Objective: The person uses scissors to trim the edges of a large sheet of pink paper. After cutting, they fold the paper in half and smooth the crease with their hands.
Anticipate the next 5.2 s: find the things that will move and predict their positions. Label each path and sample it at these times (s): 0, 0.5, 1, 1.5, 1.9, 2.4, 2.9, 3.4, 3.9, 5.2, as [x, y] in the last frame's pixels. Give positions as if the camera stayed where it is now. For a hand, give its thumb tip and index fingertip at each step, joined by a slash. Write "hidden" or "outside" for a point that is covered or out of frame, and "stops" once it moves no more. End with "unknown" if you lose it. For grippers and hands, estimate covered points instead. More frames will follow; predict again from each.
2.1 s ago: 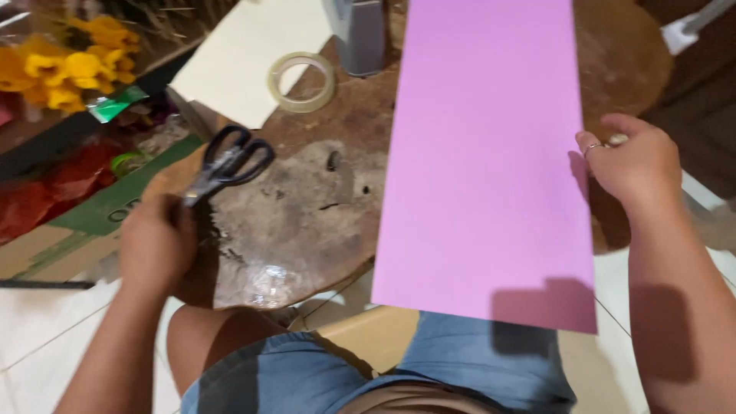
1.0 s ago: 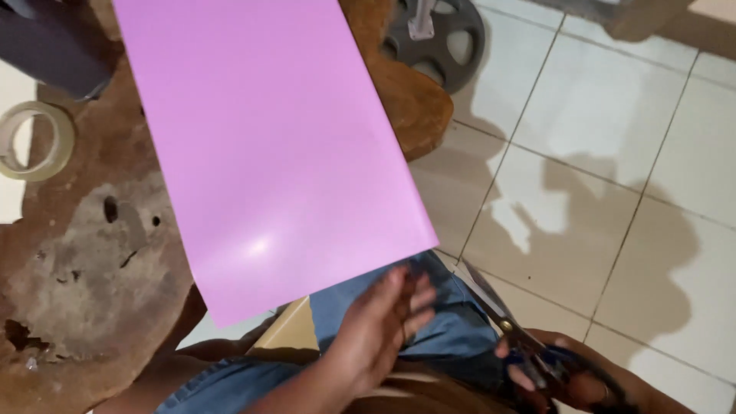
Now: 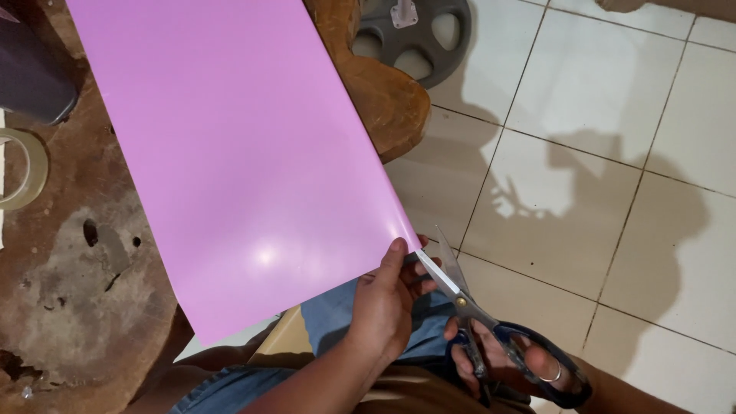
scissors with dark blue handles: [471, 312] [471, 308] [458, 293] [455, 287] [454, 287] [454, 287] [453, 286] [451, 274] [445, 270] [439, 252]
left hand: [400, 242]/[420, 242] [385, 244]/[396, 247] [399, 245]/[416, 255] [398, 246]/[407, 252] [399, 246]/[411, 252] [399, 246]/[410, 250] [397, 248]/[405, 250] [403, 247]/[416, 253] [398, 245]/[407, 250] [396, 247]/[413, 254]
right hand: [537, 351]/[445, 333] [534, 352]/[445, 325] [520, 336]/[424, 305] [522, 324]/[429, 304] [519, 328]/[432, 307] [522, 325]/[432, 305] [509, 320]/[440, 336] [514, 308]/[426, 317] [502, 307]/[436, 323] [499, 277]/[429, 304]

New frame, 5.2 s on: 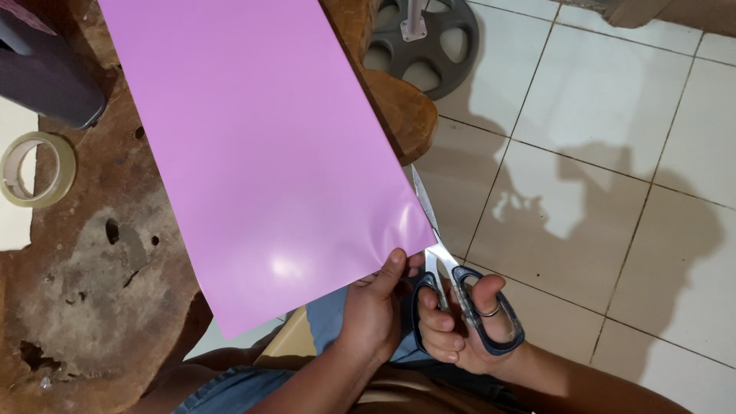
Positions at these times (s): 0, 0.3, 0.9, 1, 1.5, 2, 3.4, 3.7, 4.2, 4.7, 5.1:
scissors with dark blue handles: [442, 258] [440, 251] [437, 249] [438, 249] [436, 250] [436, 243] stops
large folded pink paper sheet: [250, 129] [253, 129] [258, 131] [260, 132] [265, 134] [271, 134] [275, 131] [274, 131] stops
left hand: [401, 253]/[417, 260] [400, 254]/[415, 262] [399, 258]/[411, 268] [399, 262]/[409, 269] [397, 266]/[397, 251] [400, 269]/[400, 251] [398, 290]/[399, 284] [396, 272]/[403, 266] [405, 265]/[411, 280] [402, 267]/[414, 281] [390, 270]/[397, 290]
right hand: [499, 283]/[432, 308] [498, 279]/[427, 303] [492, 279]/[426, 303] [495, 278]/[425, 303] [495, 276]/[426, 302] [494, 261]/[425, 293] [474, 258]/[414, 284] [474, 257]/[416, 286] [472, 257]/[412, 286] [482, 252]/[419, 286] [481, 252]/[419, 285]

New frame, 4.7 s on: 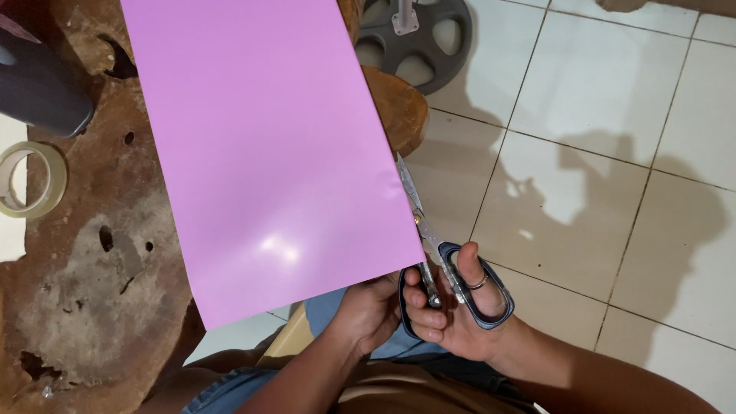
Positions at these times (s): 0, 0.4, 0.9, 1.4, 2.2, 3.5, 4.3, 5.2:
scissors with dark blue handles: [428, 236] [427, 237] [428, 236] [425, 238] [414, 238] [406, 236] [393, 237] [386, 243]
left hand: [396, 265]/[408, 278] [384, 268]/[391, 288] [381, 298]/[401, 275] [371, 253]/[394, 267] [364, 251]/[400, 278] [357, 246]/[390, 278] [344, 250]/[347, 282] [333, 261]/[339, 254]
right hand: [473, 247]/[411, 283] [472, 247]/[411, 283] [472, 249]/[413, 283] [462, 253]/[403, 281] [453, 256]/[395, 281] [443, 252]/[389, 279] [427, 253]/[372, 281] [428, 267]/[368, 300]

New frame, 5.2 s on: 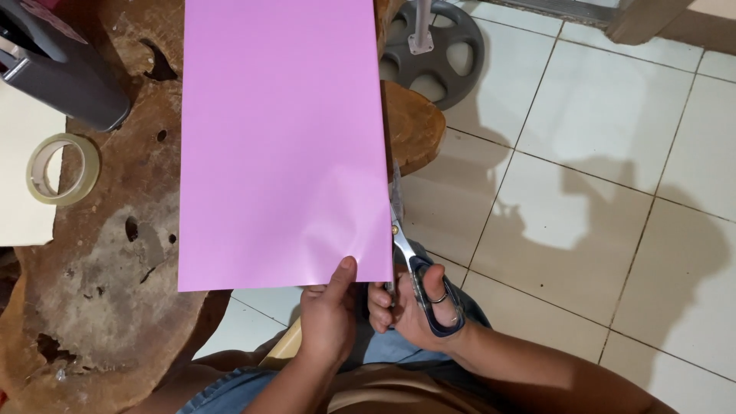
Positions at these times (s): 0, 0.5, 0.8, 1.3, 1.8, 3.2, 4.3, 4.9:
scissors with dark blue handles: [403, 245] [402, 243] [406, 242] [402, 242] [404, 243] [411, 222] [411, 192] [411, 185]
large folded pink paper sheet: [282, 121] [281, 122] [285, 121] [282, 121] [285, 122] [296, 126] [295, 131] [294, 133]
left hand: [348, 261]/[354, 255] [353, 263]/[356, 266] [354, 264]/[359, 263] [350, 264]/[356, 262] [352, 266]/[356, 261] [358, 279]/[367, 272] [360, 285]/[358, 263] [359, 288]/[364, 279]
right hand: [442, 268]/[382, 299] [444, 261]/[388, 294] [445, 263]/[387, 295] [443, 263]/[383, 295] [440, 266]/[389, 295] [451, 244]/[404, 281] [448, 210]/[407, 256] [447, 200]/[411, 247]

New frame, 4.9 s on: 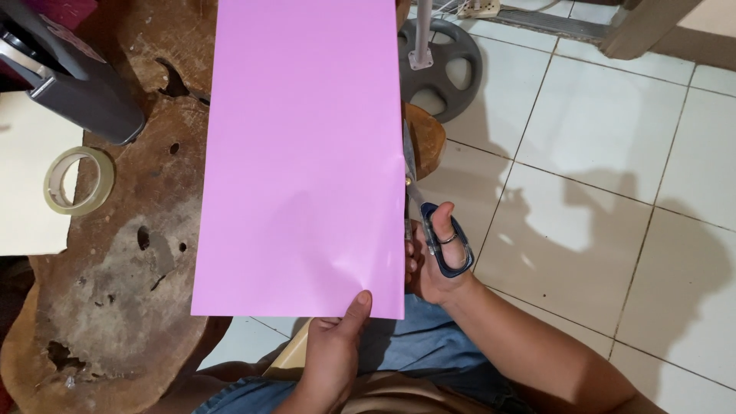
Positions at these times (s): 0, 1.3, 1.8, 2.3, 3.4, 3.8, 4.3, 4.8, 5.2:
scissors with dark blue handles: [415, 194] [409, 159] [405, 147] [407, 163] [413, 163] [416, 167] [420, 161] stops
large folded pink paper sheet: [304, 146] [301, 150] [300, 150] [308, 157] [316, 159] [324, 157] stops
left hand: [365, 295]/[370, 286] [357, 309]/[359, 294] [356, 313]/[360, 301] [349, 329]/[354, 327] [335, 336]/[302, 374] [342, 335]/[326, 373] [353, 325]/[339, 364] [343, 327]/[349, 339] [341, 332]/[338, 370]
right hand: [450, 209]/[415, 254] [439, 163]/[385, 179] [439, 149]/[400, 196] [442, 165]/[398, 212] [447, 168]/[404, 213] [437, 175]/[400, 144] [450, 168]/[401, 141] [440, 165]/[393, 137] [440, 171]/[391, 137]

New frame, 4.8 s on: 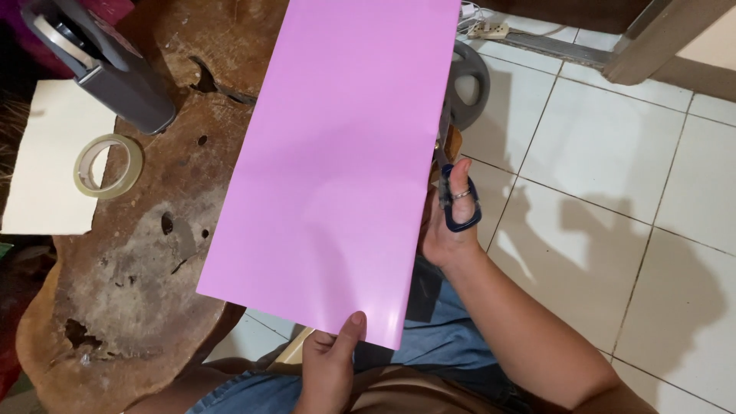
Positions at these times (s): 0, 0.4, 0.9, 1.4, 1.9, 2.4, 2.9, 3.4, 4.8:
scissors with dark blue handles: [442, 155] [441, 157] [443, 156] [441, 158] [449, 155] [445, 162] [441, 163] [441, 164] [448, 173]
large folded pink paper sheet: [348, 147] [349, 149] [347, 153] [343, 153] [357, 135] [346, 152] stops
left hand: [358, 317]/[363, 329] [357, 322]/[353, 358] [356, 327]/[354, 345] [349, 328]/[357, 319] [403, 165]/[438, 128] [431, 131]/[446, 104] [431, 130]/[444, 101] [433, 132]/[442, 100] [437, 142]/[446, 112]
right hand: [468, 160]/[420, 135] [467, 165]/[417, 136] [474, 168]/[409, 146] [476, 170]/[397, 162] [483, 175]/[401, 165] [477, 189]/[407, 165] [463, 191]/[403, 170] [463, 192]/[404, 176] [479, 207]/[422, 215]

